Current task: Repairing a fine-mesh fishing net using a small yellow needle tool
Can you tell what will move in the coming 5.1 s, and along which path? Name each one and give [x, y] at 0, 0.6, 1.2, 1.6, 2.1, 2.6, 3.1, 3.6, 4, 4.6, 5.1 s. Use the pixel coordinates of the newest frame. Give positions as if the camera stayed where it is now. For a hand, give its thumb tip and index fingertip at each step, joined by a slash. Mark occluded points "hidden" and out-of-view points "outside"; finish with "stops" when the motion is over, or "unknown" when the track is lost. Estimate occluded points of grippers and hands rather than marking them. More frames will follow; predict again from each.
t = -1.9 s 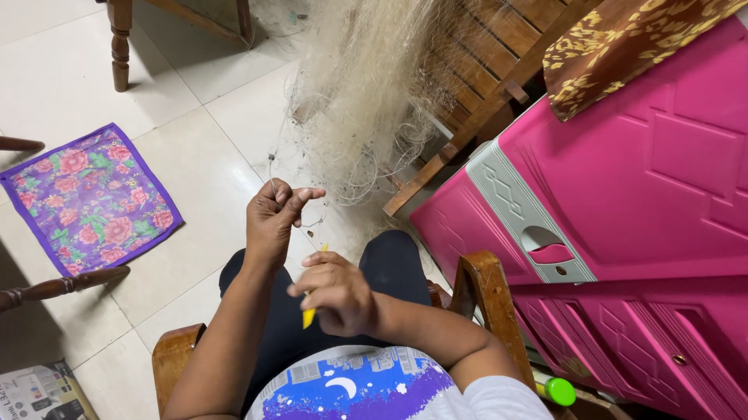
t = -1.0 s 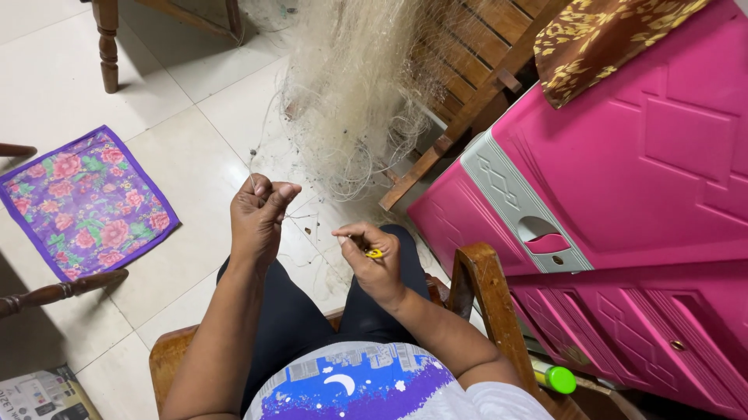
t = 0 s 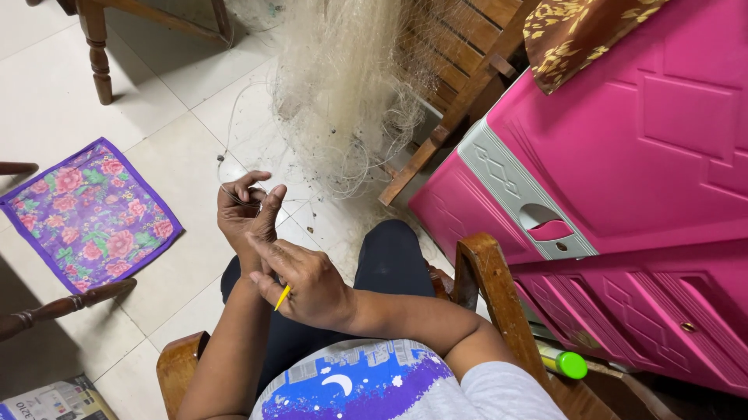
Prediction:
yellow netting needle: [286, 292] [286, 294] [317, 279] [356, 219] [355, 217] [361, 217] [360, 219] [358, 220] [358, 218] [356, 254] [353, 256]
left hand: [285, 184]/[247, 199] [291, 191]/[252, 203] [295, 201]/[256, 208] [311, 209]/[273, 206] [317, 216]/[277, 210] [314, 211]/[274, 207] [312, 212]/[273, 208] [312, 206]/[270, 202] [313, 211]/[271, 203] stops
right hand: [255, 271]/[243, 236] [256, 272]/[244, 236] [282, 254]/[270, 234] [317, 203]/[314, 195] [319, 200]/[320, 197] [310, 205]/[314, 199] [316, 210]/[318, 204] [312, 204]/[315, 200] [316, 206]/[319, 203] [323, 236]/[317, 230] [322, 236]/[314, 231]

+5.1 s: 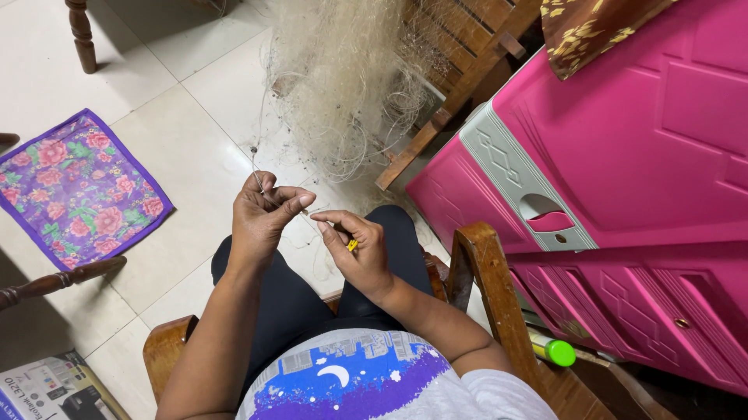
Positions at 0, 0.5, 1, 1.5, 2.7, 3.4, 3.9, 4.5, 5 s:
yellow netting needle: [352, 245] [347, 208] [328, 194] [326, 194] [312, 263] [321, 235] [363, 310] [348, 282] [355, 295]
left hand: [309, 197]/[270, 188] [294, 191]/[258, 184] [302, 197]/[264, 190] [313, 201]/[275, 193] [309, 192]/[272, 188] [311, 198]/[274, 191] [306, 199]/[269, 195] [305, 201]/[267, 192] [299, 200]/[264, 191]
right hand: [320, 223]/[312, 218] [343, 220]/[332, 184] [323, 196]/[319, 184] [330, 195]/[329, 179] [317, 236]/[325, 227] [311, 234]/[324, 222] [360, 338]/[358, 318] [325, 273]/[311, 266] [331, 270]/[320, 268]

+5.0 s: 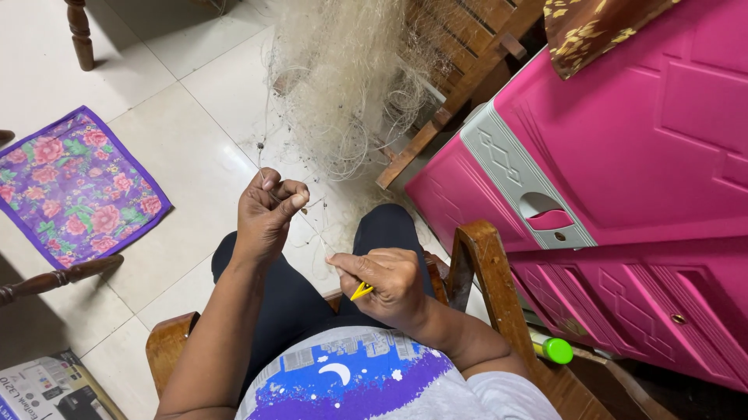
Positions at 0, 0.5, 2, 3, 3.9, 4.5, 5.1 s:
yellow netting needle: [363, 289] [370, 274] [346, 286] [386, 242] [362, 246] [349, 258] [329, 161]
translucent fine-mesh fishing net: [342, 82] [347, 79] [344, 76] [349, 72] [343, 63] [336, 60] [339, 52]
left hand: [304, 197]/[269, 188] [305, 190]/[271, 183] [308, 195]/[325, 190] [313, 165]/[308, 171] [272, 168]/[275, 176] [306, 199]/[272, 189] [296, 172]/[264, 190]
right hand: [340, 264]/[328, 262] [347, 253]/[336, 249] [323, 270]/[316, 269] [366, 223]/[357, 218] [351, 229]/[341, 228] [327, 239]/[317, 238] [315, 177]/[301, 140]

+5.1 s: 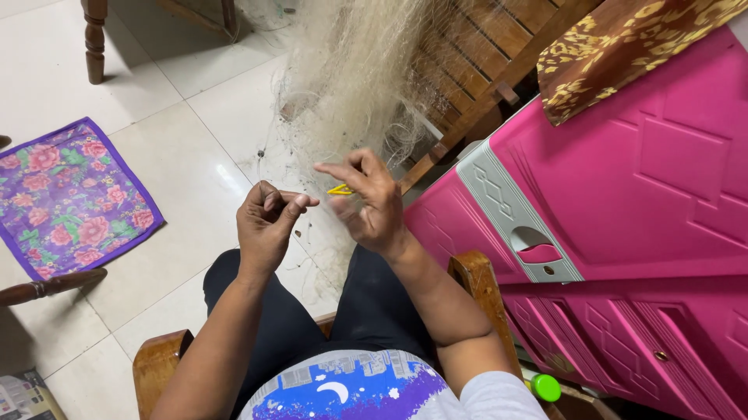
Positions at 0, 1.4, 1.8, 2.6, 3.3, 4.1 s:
yellow netting needle: [345, 189] [386, 199] [416, 213] [423, 261] [405, 260] [324, 209]
left hand: [307, 197]/[275, 212] [303, 187]/[270, 207] [313, 188]/[279, 204] [296, 189]/[263, 202] [259, 186]/[263, 181] [289, 215]/[277, 213]
right hand: [332, 203]/[320, 168] [368, 205]/[371, 183] [380, 203]/[374, 203] [382, 244]/[378, 244] [368, 258]/[364, 257] [292, 213]/[289, 202]

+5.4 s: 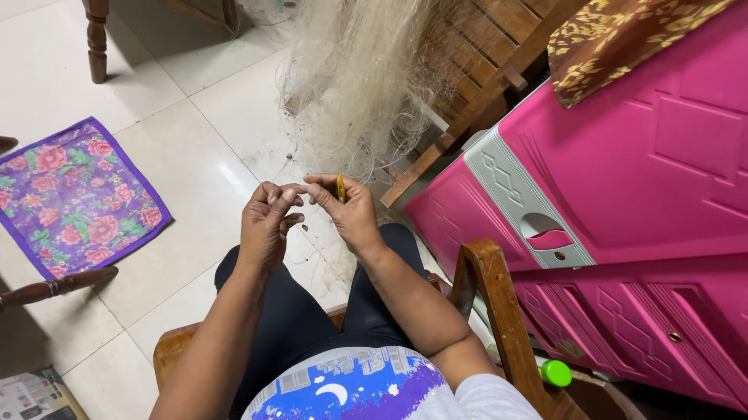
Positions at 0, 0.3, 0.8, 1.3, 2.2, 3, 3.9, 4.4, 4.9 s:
yellow netting needle: [341, 189] [355, 197] [360, 209] [352, 216] [333, 208] [297, 213] [324, 256] [336, 285] [344, 234]
left hand: [291, 189]/[273, 201] [289, 180]/[283, 180] [277, 172]/[287, 180] [330, 194]/[334, 185] [276, 192]/[281, 194] [305, 212]/[295, 207] [278, 197]/[268, 195] [283, 196]/[265, 195] [279, 201]/[261, 200]
right hand: [304, 185]/[306, 178] [325, 190]/[326, 192] [338, 202]/[338, 203] [330, 207]/[328, 208] [309, 206]/[307, 203] [294, 217]/[294, 201] [320, 237]/[303, 222] [316, 294]/[296, 288] [379, 215]/[370, 221]

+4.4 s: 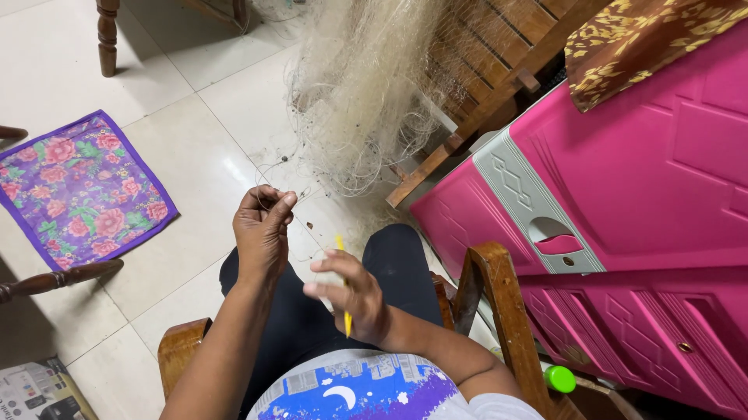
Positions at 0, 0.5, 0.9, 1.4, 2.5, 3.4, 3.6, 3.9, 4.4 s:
yellow netting needle: [345, 286] [357, 235] [355, 235] [330, 250] [320, 173] [335, 187] [338, 178] [333, 185] [348, 151]
left hand: [292, 194]/[275, 192] [289, 198]/[271, 197] [302, 202]/[283, 200] [312, 203]/[296, 198] [293, 196]/[277, 189] [297, 198]/[275, 190] [288, 195]/[265, 187] [289, 199]/[267, 190] [297, 205]/[279, 196]
right hand: [325, 294]/[305, 288] [394, 217]/[384, 223] [403, 205]/[403, 214] [351, 255]/[362, 233] [332, 179]/[321, 172] [334, 193]/[325, 194] [338, 184]/[327, 188] [335, 191]/[324, 178] [318, 162]/[327, 182]

